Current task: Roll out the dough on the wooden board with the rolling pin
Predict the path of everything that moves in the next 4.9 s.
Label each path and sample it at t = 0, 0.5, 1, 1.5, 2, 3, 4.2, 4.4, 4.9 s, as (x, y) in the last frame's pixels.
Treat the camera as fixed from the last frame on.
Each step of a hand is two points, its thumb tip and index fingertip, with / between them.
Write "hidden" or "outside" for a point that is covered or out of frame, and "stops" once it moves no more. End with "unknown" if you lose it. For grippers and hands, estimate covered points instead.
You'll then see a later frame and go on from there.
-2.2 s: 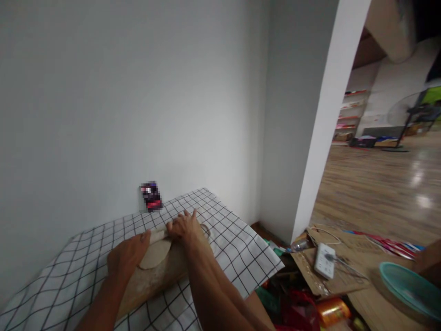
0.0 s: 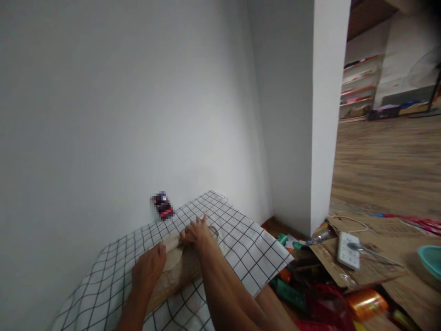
pale wooden rolling pin: (172, 243) (173, 240) (174, 238) (176, 241) (178, 255) (180, 265) (179, 257) (181, 263) (181, 262)
left hand: (159, 254)/(162, 252) (159, 247)/(161, 248) (160, 239)/(162, 242) (161, 247)/(161, 250) (162, 254)/(166, 250) (164, 271)/(165, 260) (164, 260)/(167, 254) (164, 270)/(166, 257) (164, 273)/(167, 259)
right hand: (182, 232)/(187, 233) (182, 226)/(187, 228) (180, 221)/(187, 223) (185, 229)/(190, 232) (188, 232)/(192, 233) (194, 238)/(201, 229) (194, 232)/(196, 226) (195, 235)/(197, 228) (195, 235)/(198, 231)

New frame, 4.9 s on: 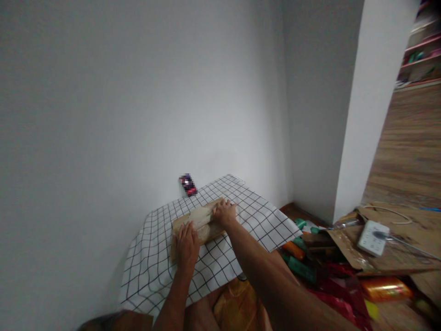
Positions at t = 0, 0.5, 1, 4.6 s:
pale wooden rolling pin: (205, 225) (202, 215) (202, 216) (206, 217)
left hand: (193, 230)/(194, 222) (192, 215)/(192, 213) (191, 217)/(193, 216) (191, 212)/(192, 215)

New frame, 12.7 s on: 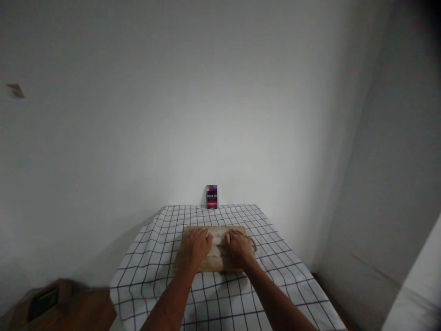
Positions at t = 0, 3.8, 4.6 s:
right hand: (227, 236)/(227, 241) (228, 230)/(226, 232) (228, 228)/(227, 230)

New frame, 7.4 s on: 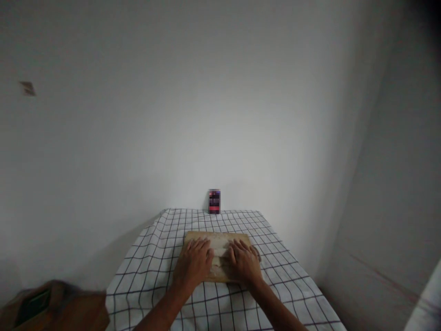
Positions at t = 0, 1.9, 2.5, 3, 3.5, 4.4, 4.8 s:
pale wooden rolling pin: (220, 261) (218, 248) (217, 261) (220, 244) (221, 242) (219, 248) (220, 242)
left hand: (211, 249)/(213, 243) (207, 238)/(210, 236) (206, 247)/(211, 242) (209, 234)/(210, 236) (211, 227)/(209, 233) (208, 238)/(210, 242) (209, 228)/(208, 234)

